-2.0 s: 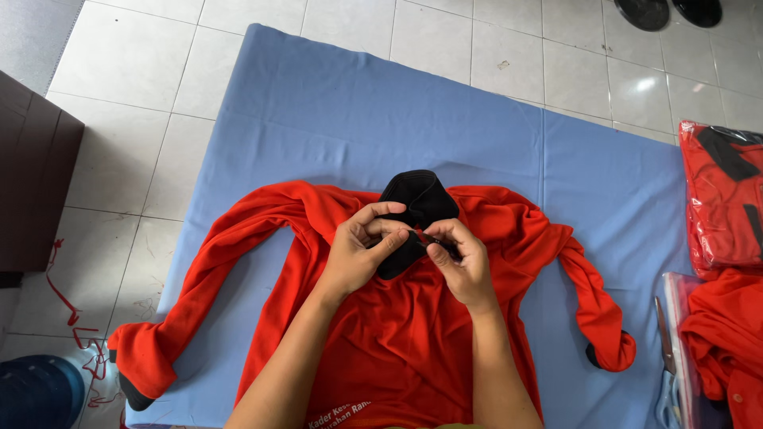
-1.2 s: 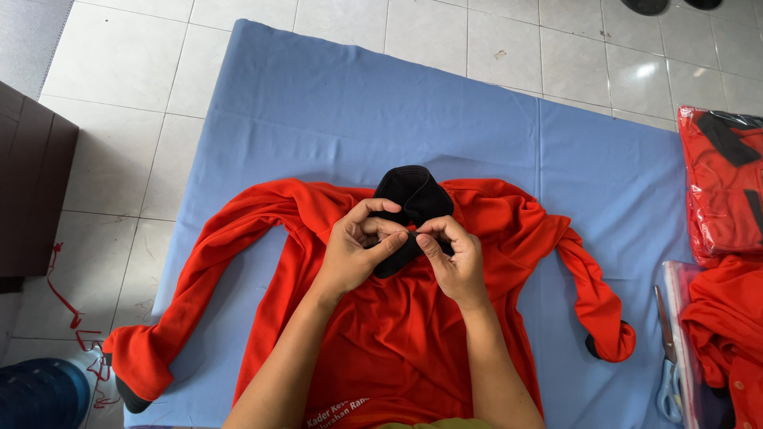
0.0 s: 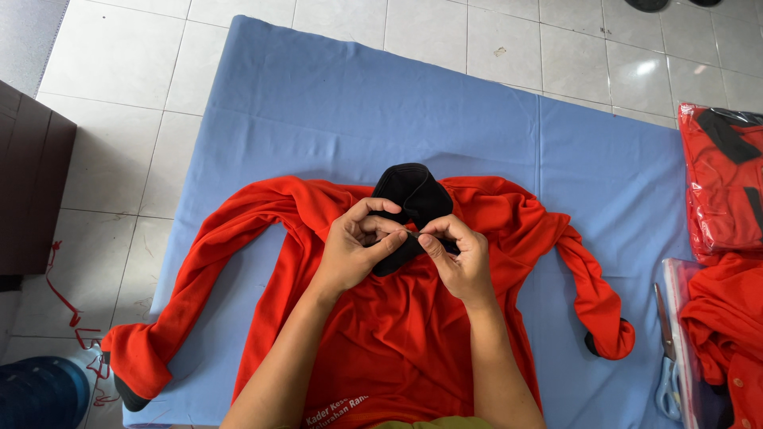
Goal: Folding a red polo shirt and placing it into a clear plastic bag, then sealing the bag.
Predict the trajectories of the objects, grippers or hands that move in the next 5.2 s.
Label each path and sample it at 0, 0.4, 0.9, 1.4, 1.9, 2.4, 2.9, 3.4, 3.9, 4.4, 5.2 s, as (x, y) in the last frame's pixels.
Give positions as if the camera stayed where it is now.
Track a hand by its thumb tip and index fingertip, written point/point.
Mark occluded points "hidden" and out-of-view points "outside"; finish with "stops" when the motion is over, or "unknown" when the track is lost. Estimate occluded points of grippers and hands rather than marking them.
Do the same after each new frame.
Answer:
red long-sleeved polo shirt with black collar: (391, 312) (391, 313) (392, 313) (390, 312) (385, 323) (383, 324) (391, 335) (381, 342) (383, 340) (387, 336) (381, 340)
dark blue thread snips: (445, 243) (443, 241) (455, 245) (428, 239) (525, 331) (503, 384) (515, 392) (492, 415) (551, 392) outside (541, 406)
left hand: (410, 244)/(404, 215) (408, 244)/(402, 217) (410, 244)/(404, 214) (383, 229)/(386, 215) (373, 272)/(380, 288) (393, 383)/(362, 406) (359, 392)/(355, 412) outside/(367, 391) outside outside/(374, 423) outside
right hand: (422, 238)/(421, 242) (418, 240)/(426, 241) (434, 236)/(431, 241) (406, 252)/(423, 229) (497, 337)/(507, 341) (466, 383)/(465, 371) (488, 381)/(496, 396) (478, 405)/(480, 396) (515, 379)/(520, 372) (521, 401)/(528, 398) (506, 388)/(520, 378)

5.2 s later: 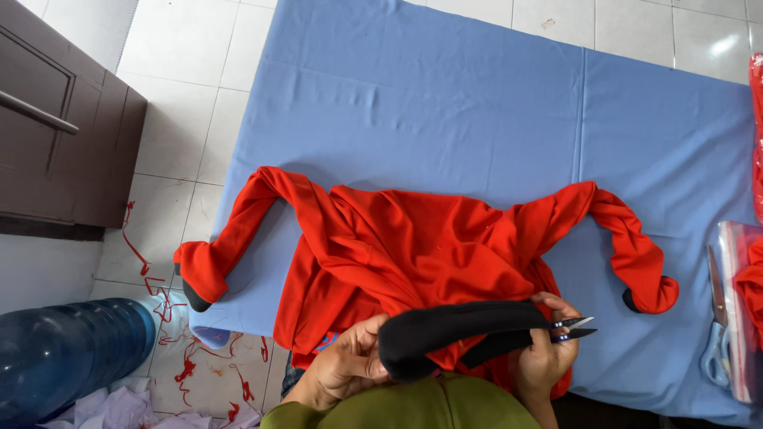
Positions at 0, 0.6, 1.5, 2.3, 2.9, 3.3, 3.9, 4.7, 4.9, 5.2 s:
red long-sleeved polo shirt with black collar: (411, 274) (426, 269) (417, 272) (411, 274) (426, 272) (426, 272) (436, 280) (453, 299) (459, 295) (491, 275)
dark blue thread snips: (565, 330) (710, 274) (700, 280) stops
left hand: (390, 379)/(391, 352) (414, 278)/(417, 265) (391, 248)/(397, 248) (97, 319)/(98, 317) (372, 275)/(375, 275) (176, 291)/(147, 266) (387, 312)/(400, 288) (425, 222)/(408, 191) (388, 206)/(384, 191) (385, 109)/(377, 135)
right hand: (532, 322)/(547, 312) (688, 276)/(706, 266) (481, 239)/(483, 230) (511, 223)/(514, 219) (395, 369)/(393, 370) (404, 395)/(414, 389) (567, 311)/(548, 279) (551, 230)/(551, 227) (609, 215)/(612, 209) (734, 205)/(757, 199)

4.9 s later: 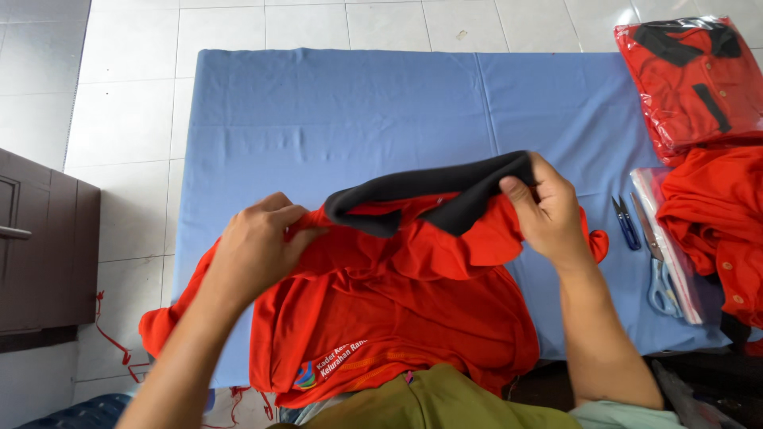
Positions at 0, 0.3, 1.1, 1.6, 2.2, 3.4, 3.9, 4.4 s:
red long-sleeved polo shirt with black collar: (393, 292) (392, 264) (403, 265) stops
left hand: (315, 230)/(309, 217) (259, 150)/(264, 173) (417, 279)/(431, 244) (421, 321)/(437, 287) (421, 321)/(437, 286) (416, 321)/(431, 283) (382, 198)/(373, 190) (281, 191)/(279, 200)
right hand: (499, 190)/(502, 185) (580, 158)/(591, 150) (513, 144)/(514, 136) (425, 171)/(418, 173) (396, 172)/(394, 159) (389, 158)/(390, 161) (416, 297)/(420, 307) (539, 345)/(544, 344)

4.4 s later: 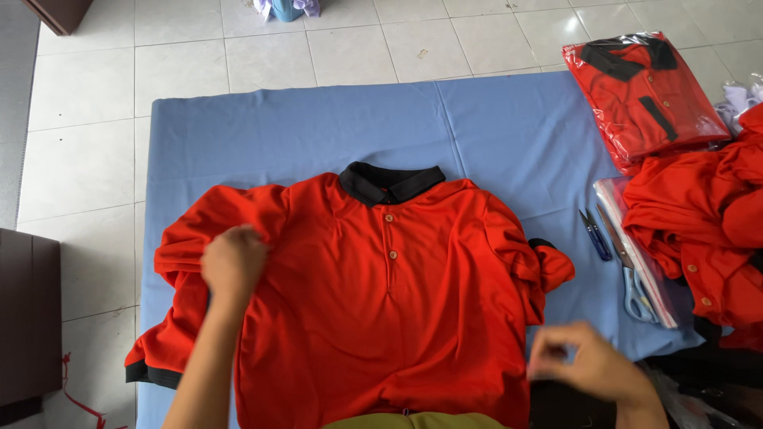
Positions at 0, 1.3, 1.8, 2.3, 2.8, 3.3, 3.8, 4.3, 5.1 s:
red long-sleeved polo shirt with black collar: (381, 304) (403, 300) (407, 299) (403, 301) (407, 300) (411, 298) (411, 301) (413, 301) (401, 305)
left hand: (251, 236)/(250, 245) (444, 190)/(438, 208) (453, 211)/(441, 205) (435, 220)/(433, 225) (440, 191)/(432, 207) (450, 190)/(441, 194) (446, 209)/(436, 214) (418, 202)/(420, 206) (324, 189)/(321, 184)
right hand: (525, 372)/(530, 371) (461, 191)/(453, 202) (452, 196)/(449, 205) (442, 197)/(441, 205) (445, 196)/(447, 201) (448, 200)/(464, 191) (456, 192)/(467, 189) (464, 186)/(480, 193) (487, 185)/(489, 187)

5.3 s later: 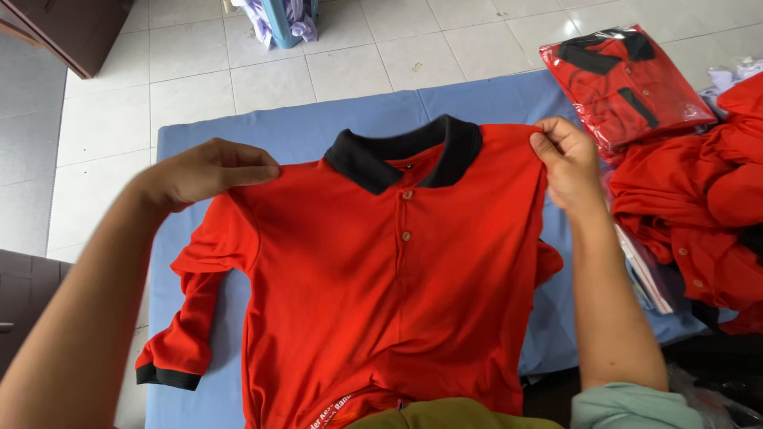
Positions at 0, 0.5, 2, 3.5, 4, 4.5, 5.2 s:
red long-sleeved polo shirt with black collar: (387, 286) (388, 337) (387, 344) (611, 171) (350, 230) (338, 241) (341, 269)
left hand: (281, 183)/(291, 189) (315, 275)/(318, 271) (290, 260)/(289, 254) outside (149, 184)/(152, 174) (255, 358)/(251, 393) (176, 427)/(162, 423)
right hand: (529, 146)/(526, 142) (515, 241)/(511, 228) (537, 273)/(531, 267) (718, 419)/(687, 360) (226, 371)/(221, 349) (527, 248)/(540, 241) (561, 310)/(575, 295)

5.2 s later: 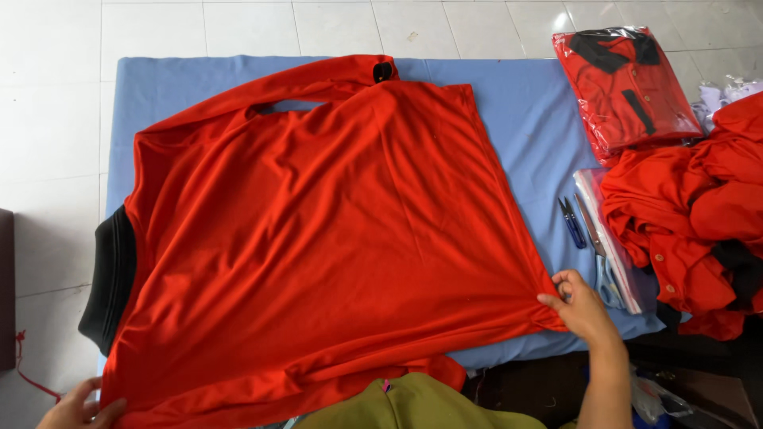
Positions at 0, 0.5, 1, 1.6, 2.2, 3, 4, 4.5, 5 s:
red long-sleeved polo shirt with black collar: (328, 244) (334, 235) (322, 214) (319, 197) (321, 207) (324, 226) (313, 236) stops
left hand: (131, 400)/(113, 395) (184, 141)/(173, 167) (121, 96)/(127, 91) (290, 368)/(284, 324) (258, 416)/(269, 419) outside (118, 409)/(109, 360) (177, 344)/(149, 306) (181, 331)/(143, 301)
right hand: (542, 303)/(556, 291) (473, 95)/(488, 101) (487, 92)/(492, 91) (513, 245)/(534, 245) (556, 292)/(560, 309) (550, 322)/(562, 332) (468, 316)/(469, 322) (470, 142)/(470, 140) (438, 147)/(442, 144)

